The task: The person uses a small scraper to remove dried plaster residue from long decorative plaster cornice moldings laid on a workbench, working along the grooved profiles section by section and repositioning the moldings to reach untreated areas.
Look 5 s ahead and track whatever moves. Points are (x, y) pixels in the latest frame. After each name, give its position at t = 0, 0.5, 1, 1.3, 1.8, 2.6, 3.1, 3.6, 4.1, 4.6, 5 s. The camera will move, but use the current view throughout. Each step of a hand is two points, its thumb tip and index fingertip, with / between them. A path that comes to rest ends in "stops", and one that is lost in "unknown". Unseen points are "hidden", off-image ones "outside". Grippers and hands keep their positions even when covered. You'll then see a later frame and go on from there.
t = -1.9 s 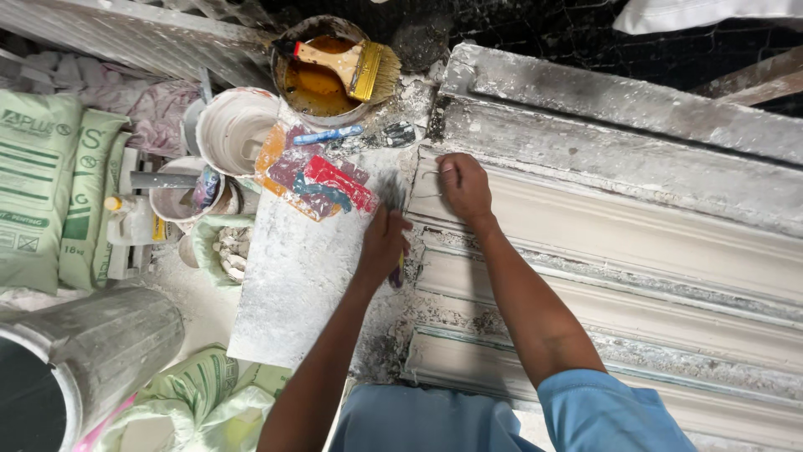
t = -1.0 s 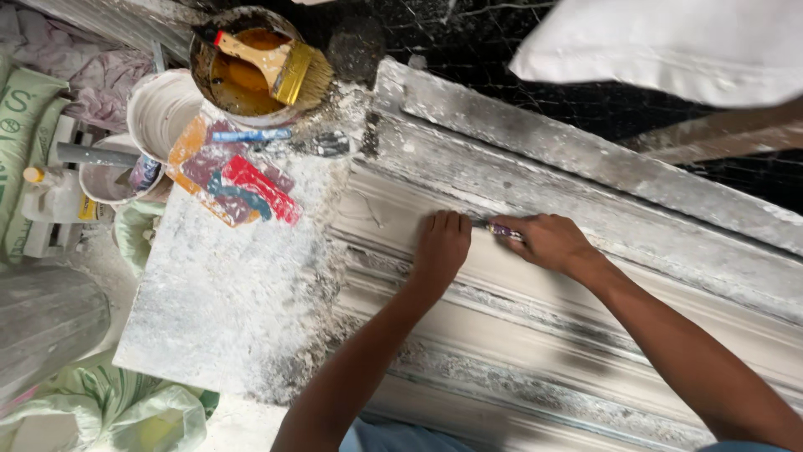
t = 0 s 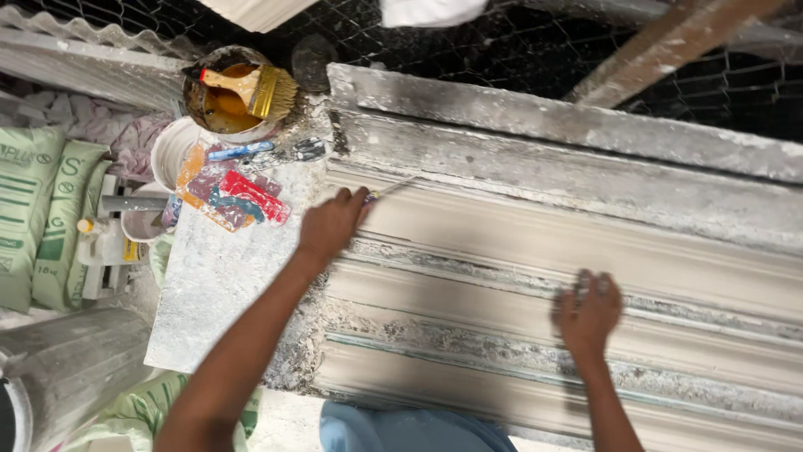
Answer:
small metal scraper with purple handle: (376, 196) (338, 181) (463, 200) (483, 203) outside outside outside outside outside outside outside
left hand: (366, 210)/(360, 199) (304, 172)/(341, 169) (442, 198)/(450, 194) (460, 203)/(477, 193) (797, 265)/(791, 262) outside outside outside outside outside outside
right hand: (568, 290)/(589, 270) (610, 316)/(626, 297) (657, 319)/(674, 303) (654, 318)/(679, 304) (622, 311)/(653, 293) outside outside outside outside outside outside

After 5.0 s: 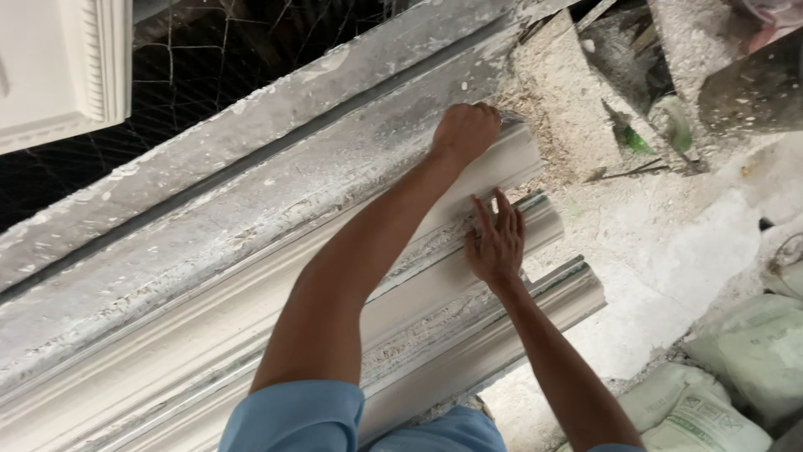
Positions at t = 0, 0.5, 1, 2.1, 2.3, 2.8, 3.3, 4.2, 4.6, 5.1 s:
small metal scraper with purple handle: (506, 121) (256, 381) outside outside outside outside outside outside outside outside
left hand: (488, 119)/(486, 112) (269, 403)/(255, 387) outside outside outside outside outside outside outside outside
right hand: (471, 227)/(478, 193) (473, 189)/(477, 157) outside outside outside outside outside outside outside outside

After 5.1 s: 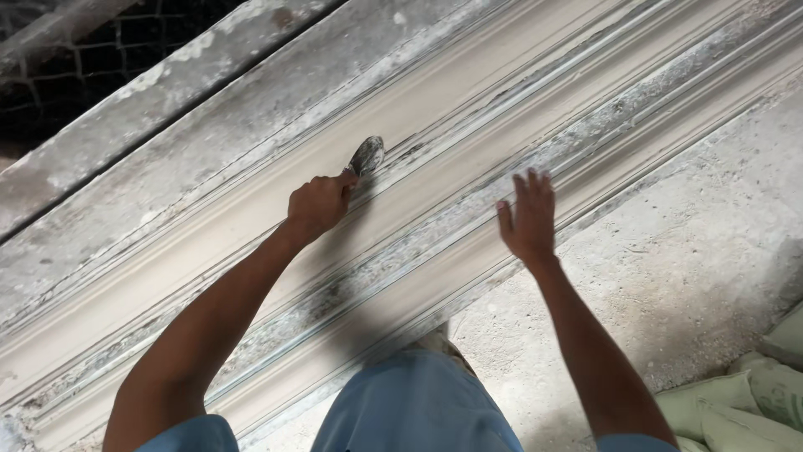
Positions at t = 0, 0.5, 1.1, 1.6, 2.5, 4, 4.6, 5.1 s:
small metal scraper with purple handle: (356, 166) (518, 60) (517, 66) (542, 50) (609, 22) outside outside outside
left hand: (354, 184)/(362, 176) (517, 79)/(515, 79) (512, 85)/(514, 78) (548, 64)/(550, 60) (610, 40)/(607, 35) outside outside outside
right hand: (500, 199)/(517, 172) (505, 216)/(506, 188) (709, 61)/(705, 40) outside outside outside outside outside

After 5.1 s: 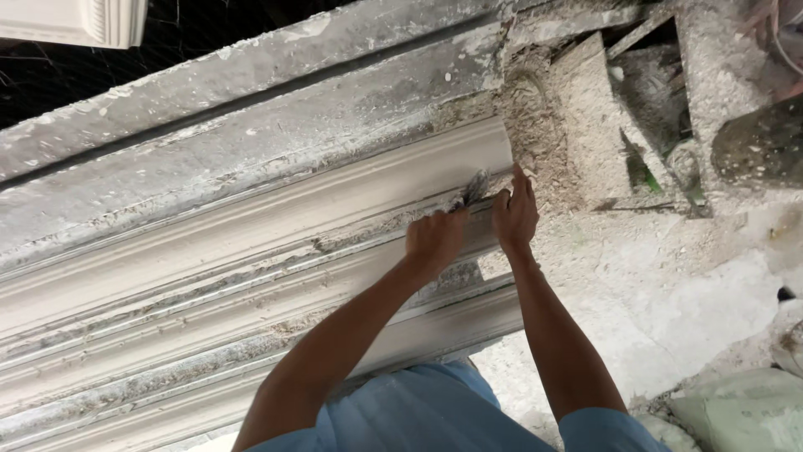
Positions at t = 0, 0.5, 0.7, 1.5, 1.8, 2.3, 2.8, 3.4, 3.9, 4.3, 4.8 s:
small metal scraper with purple handle: (468, 197) (505, 176) (465, 195) (171, 427) outside outside outside outside outside outside outside
left hand: (454, 226)/(460, 221) (500, 204)/(492, 205) (459, 222)/(466, 206) (190, 440)/(162, 435) outside outside outside outside outside outside outside
right hand: (505, 189)/(516, 160) (516, 177)/(524, 153) (521, 170)/(534, 148) (264, 292)/(261, 282) (114, 419)/(133, 415) outside outside outside outside outside outside

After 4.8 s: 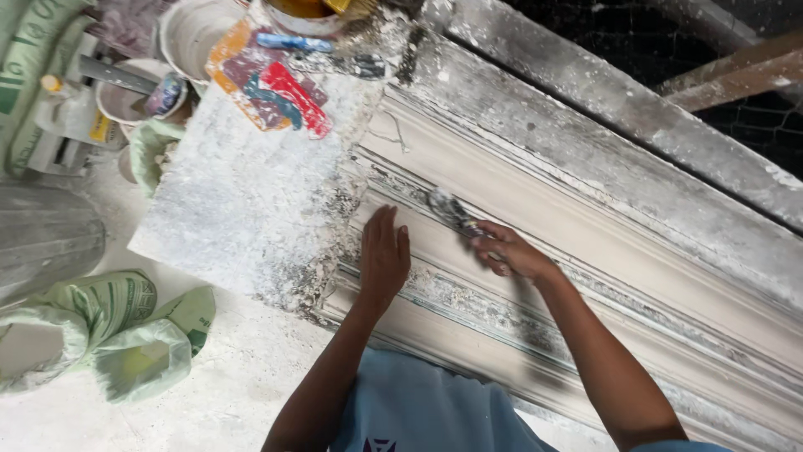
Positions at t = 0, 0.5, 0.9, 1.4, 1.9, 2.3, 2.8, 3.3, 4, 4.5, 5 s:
small metal scraper with purple handle: (462, 222) (433, 225) (401, 220) (464, 218) (445, 208) (414, 185) (382, 173) (419, 201) (494, 239) (634, 308) (784, 381)
left hand: (404, 226)/(394, 205) (446, 240)/(443, 231) (408, 241)/(403, 222) (483, 227)/(448, 210) (471, 225)/(437, 215) (432, 197)/(396, 183) (384, 157)/(351, 146) (397, 217)/(406, 203) (474, 246)/(484, 243) (614, 312)/(614, 311) (768, 387)/(756, 378)
right hand: (472, 242)/(465, 233) (440, 271)/(446, 228) (470, 266)/(467, 239) (520, 229)/(539, 202) (510, 235)/(531, 201) (506, 234)/(527, 201) (511, 235)/(533, 200) (552, 307)/(578, 294) (549, 370)/(585, 365) (539, 379)/(570, 372) outside

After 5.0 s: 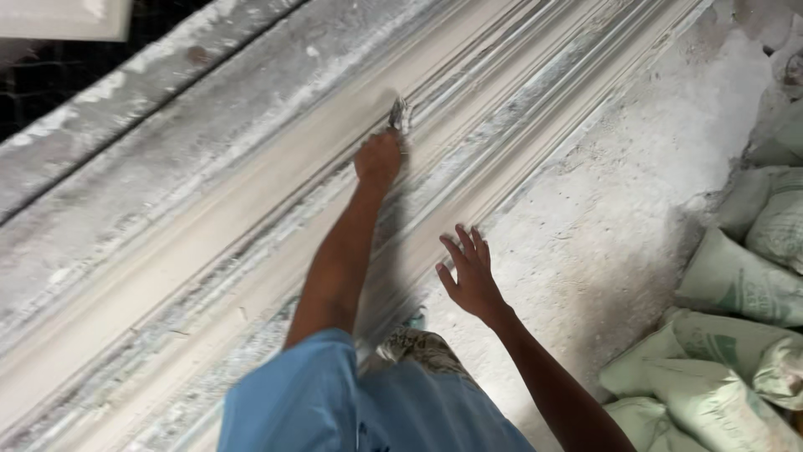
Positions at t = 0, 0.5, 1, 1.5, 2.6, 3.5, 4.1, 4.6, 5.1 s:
small metal scraper with purple handle: (394, 121) (443, 81) (433, 101) (483, 55) (526, 24) (557, 9) (533, 18) (521, 37) (536, 18)
wide plaster cornice molding: (295, 163) (295, 163) (295, 163) (295, 163) (295, 163) (475, 7) outside stops
narrow plaster cornice molding: (301, 251) (301, 251) (301, 251) (301, 251) (301, 251) (301, 251) (491, 99) (482, 122) (488, 112)
left hand: (395, 139)/(391, 141) (446, 91)/(439, 99) (432, 119)/(430, 106) (484, 67)/(481, 58) (531, 35)/(527, 33) (563, 33)/(556, 15) (529, 34)/(536, 21) (514, 57)/(517, 41) (524, 35)/(531, 24)
right hand: (443, 266)/(446, 239) (512, 169)/(511, 151) (558, 90)/(554, 70) (605, 5)/outside (608, 10)/outside outside outside outside outside

